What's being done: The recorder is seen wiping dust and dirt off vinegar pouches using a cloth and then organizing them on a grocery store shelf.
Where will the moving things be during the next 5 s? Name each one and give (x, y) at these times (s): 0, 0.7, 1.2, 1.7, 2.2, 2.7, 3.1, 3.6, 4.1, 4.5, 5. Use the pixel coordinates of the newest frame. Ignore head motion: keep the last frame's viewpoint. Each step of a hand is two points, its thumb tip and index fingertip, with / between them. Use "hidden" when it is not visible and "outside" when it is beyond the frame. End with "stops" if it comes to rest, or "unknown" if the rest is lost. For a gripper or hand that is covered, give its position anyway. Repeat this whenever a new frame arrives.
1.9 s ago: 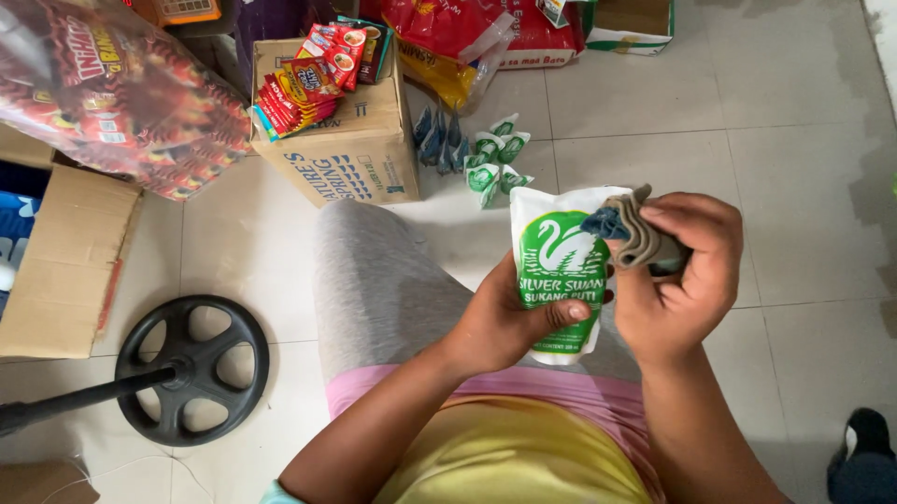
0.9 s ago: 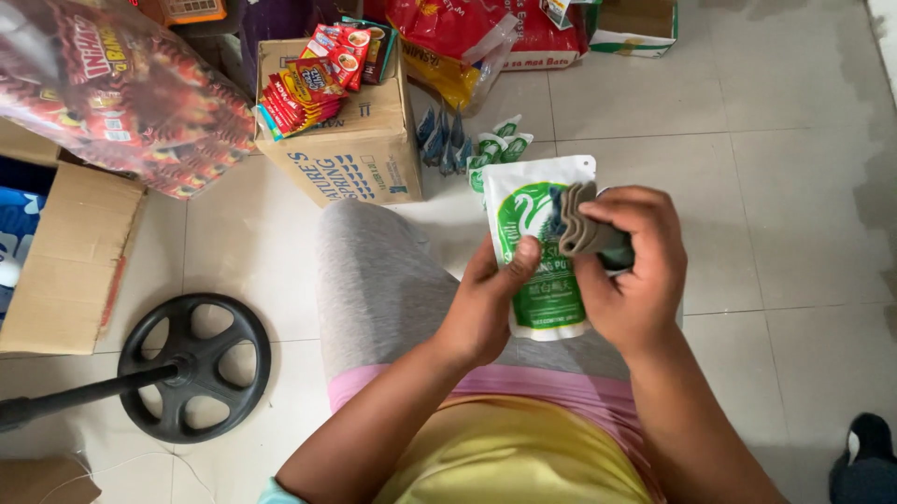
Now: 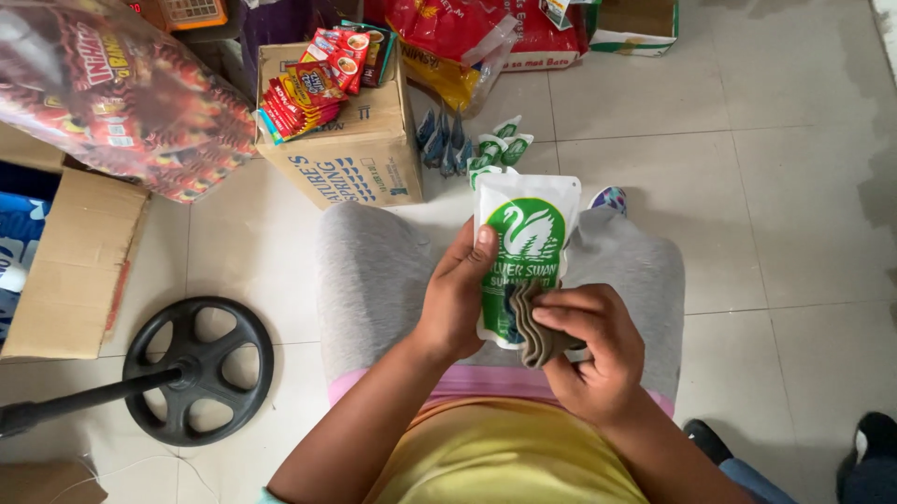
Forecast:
green and white vinegar pouch: (524, 258) (518, 262) (542, 272) (552, 296) (517, 256) (547, 347) (541, 362) (523, 368) (521, 363) (513, 355) (460, 328)
folded brown and blue cloth: (537, 322) (564, 311) (603, 270) (612, 226) (556, 349) (506, 266) (532, 269) (532, 272) (530, 267) (539, 269) (539, 280)
left hand: (484, 228)/(518, 210) (476, 226)/(517, 213) (508, 245)/(541, 231) (529, 266)/(566, 250) (474, 223)/(510, 208) (517, 284)/(549, 298) (522, 305)/(550, 318) (510, 311)/(542, 322) (510, 307)/(540, 320) (501, 300)/(530, 315) (462, 289)/(497, 310)
right hand: (539, 328)/(547, 305) (552, 316)/(569, 290) (589, 264)/(622, 246) (608, 229)/(620, 219) (540, 368)/(535, 338) (552, 278)/(545, 245) (532, 302)/(525, 266) (518, 312)/(513, 270) (520, 320)/(513, 267) (520, 326)/(514, 267) (522, 318)/(521, 262)

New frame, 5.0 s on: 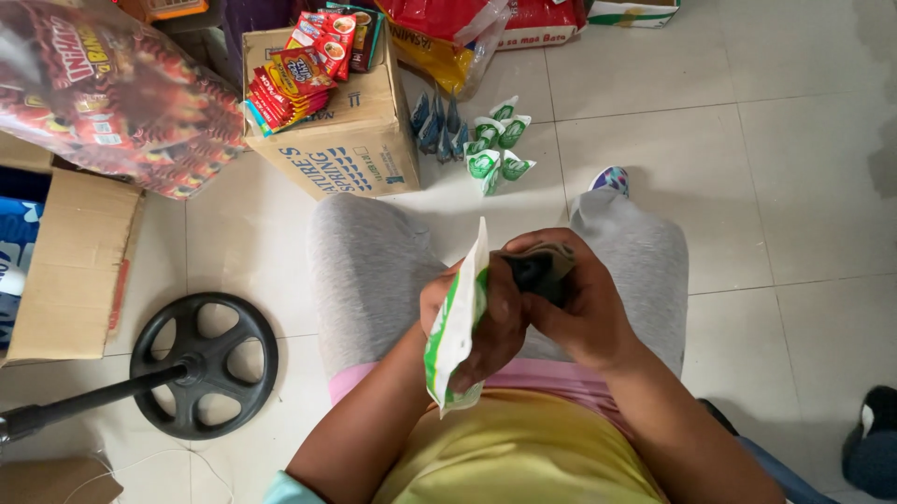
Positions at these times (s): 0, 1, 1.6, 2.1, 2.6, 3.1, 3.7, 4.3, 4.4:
green and white vinegar pouch: (457, 322) (438, 304) (511, 300) (523, 280) (542, 257) (548, 254) (561, 258) (554, 260) (555, 253)
folded brown and blue cloth: (538, 270) (549, 288) (608, 224) (640, 233) (706, 173) (564, 336) (553, 325) (586, 302) (556, 318)
left hand: (459, 281)/(495, 303) (447, 283)/(457, 323) (525, 235)/(548, 314) (482, 211)/(547, 228) (514, 309)/(538, 237) (509, 325)/(536, 215) (521, 332)/(548, 227) (530, 328)/(555, 223) (523, 326)/(547, 217)
right hand: (521, 310)/(519, 252) (539, 327)/(536, 260) (594, 267)/(600, 183) (575, 259)/(591, 222) (663, 192)/(692, 130) (526, 338)/(534, 312) (537, 311)/(554, 279) (559, 294)/(584, 263) (537, 304)/(552, 277)

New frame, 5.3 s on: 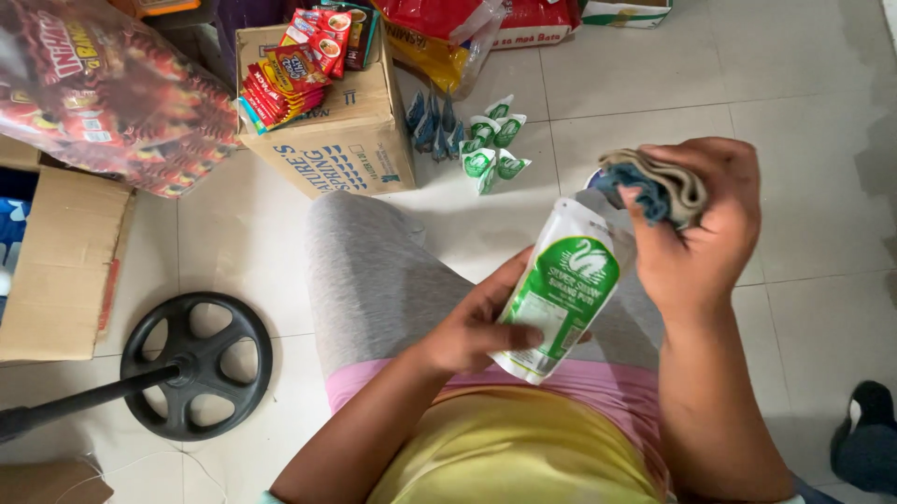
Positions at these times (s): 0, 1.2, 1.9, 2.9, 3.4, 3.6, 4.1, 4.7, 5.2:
green and white vinegar pouch: (563, 290) (515, 227) (510, 233) (513, 245) (421, 184) (399, 198) (406, 195) (497, 194) (514, 173)
folded brown and blue cloth: (652, 188) (526, 277) (503, 297) (549, 187) (448, 165) (422, 121) (375, 104) (366, 70) (366, 70)
left hand: (535, 345)/(566, 250) (469, 220)/(514, 189) (471, 222)/(499, 191) (497, 250)/(516, 203) (426, 193)/(419, 162) (400, 200)/(396, 177) (397, 192)/(404, 176) (471, 184)/(497, 179) (495, 167)/(495, 166)
right hand: (617, 185)/(642, 161) (529, 312)/(527, 279) (530, 318)/(519, 309) (568, 198)/(562, 179) (443, 177)/(449, 155) (414, 129)/(422, 114) (392, 127)/(383, 102) (513, 189)/(515, 180) (524, 174)/(530, 165)

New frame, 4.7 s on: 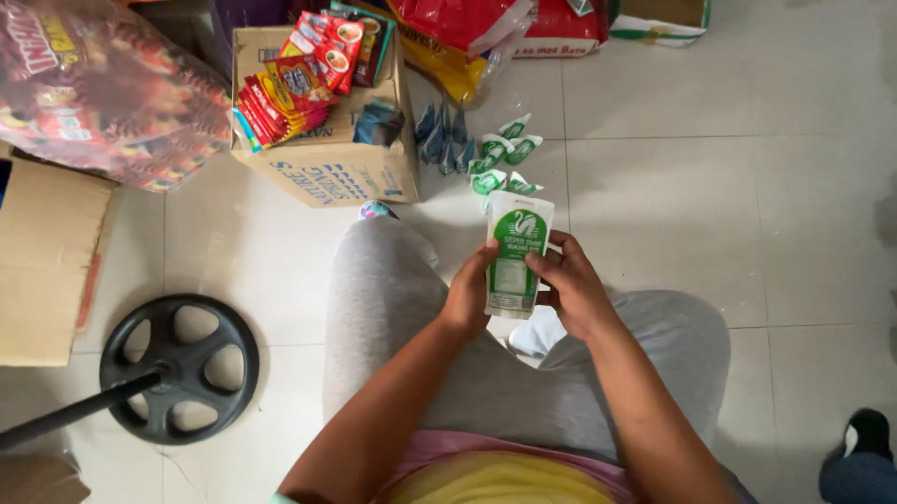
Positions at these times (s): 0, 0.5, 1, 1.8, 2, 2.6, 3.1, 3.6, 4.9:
green and white vinegar pouch: (516, 253) (540, 204) outside outside outside hidden hidden hidden hidden
left hand: (488, 244)/(515, 235) (511, 212)/(511, 207) (698, 10)/(690, 46) outside outside unknown
right hand: (533, 252)/(535, 235) (544, 223)/(550, 210) (767, 59)/(771, 19) outside outside unknown

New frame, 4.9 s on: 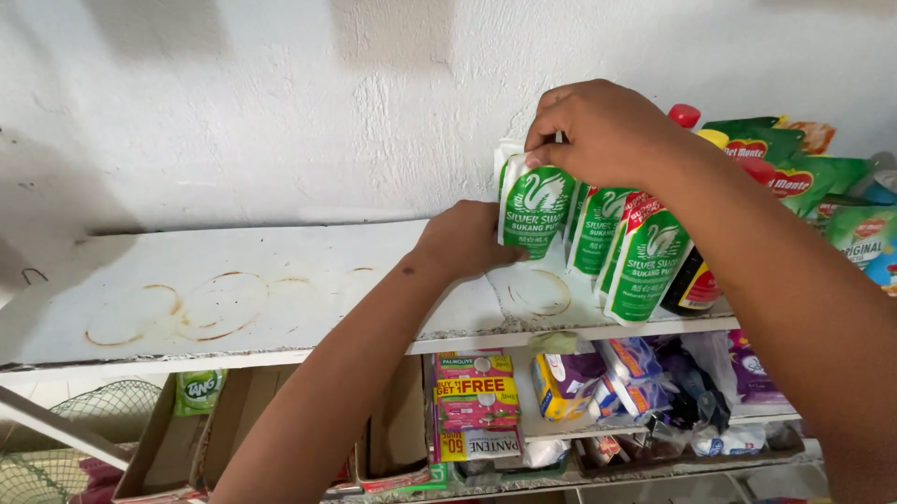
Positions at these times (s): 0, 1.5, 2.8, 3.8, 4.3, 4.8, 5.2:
green and white vinegar pouch: (535, 206) (532, 196) (445, 220) hidden hidden hidden hidden
left hand: (523, 261)/(511, 236) (512, 256)/(495, 234) (428, 475)/(404, 442) outside outside outside outside
right hand: (534, 165)/(536, 156) (569, 154)/(566, 144) (482, 490)/(462, 437) outside outside outside outside

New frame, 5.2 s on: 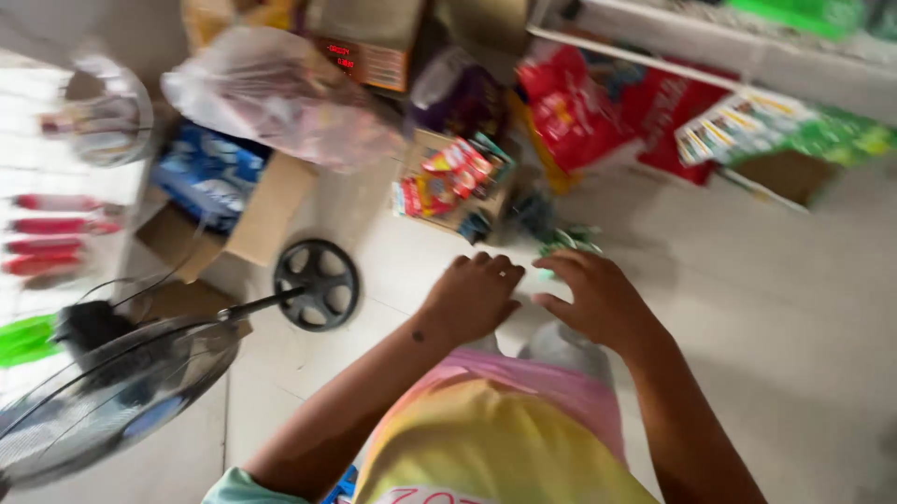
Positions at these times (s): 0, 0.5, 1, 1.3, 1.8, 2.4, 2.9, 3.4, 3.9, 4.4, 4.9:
folded brown and blue cloth: (475, 225) (475, 225) (475, 225) (475, 225) (511, 218) (467, 355) (447, 338) (378, 322) (344, 337) (371, 342) (367, 345)
green and white vinegar pouch: (553, 262) (553, 262) (565, 260) (559, 273) (503, 322) (438, 340) (402, 322) (358, 324) (351, 356) (375, 358) (370, 362)
left hand: (514, 314)/(513, 283) (534, 274)/(530, 268) (565, 275)/(557, 263) (555, 279)/(554, 276) (491, 312)/(495, 307) (392, 337)/(399, 333) (375, 350)/(378, 333) (322, 351)/(326, 335) (318, 385)/(320, 368) (341, 384)/(342, 365) (335, 391)/(339, 374)
right hand: (539, 307)/(540, 272) (596, 307)/(600, 302) (564, 291)/(563, 293) (570, 277)/(579, 288) (508, 229)/(503, 217) (450, 366)/(430, 351) (416, 360)/(419, 333) (356, 356)/(345, 348) (327, 372)/(302, 375) (353, 376)/(330, 379) (347, 379)/(328, 384)

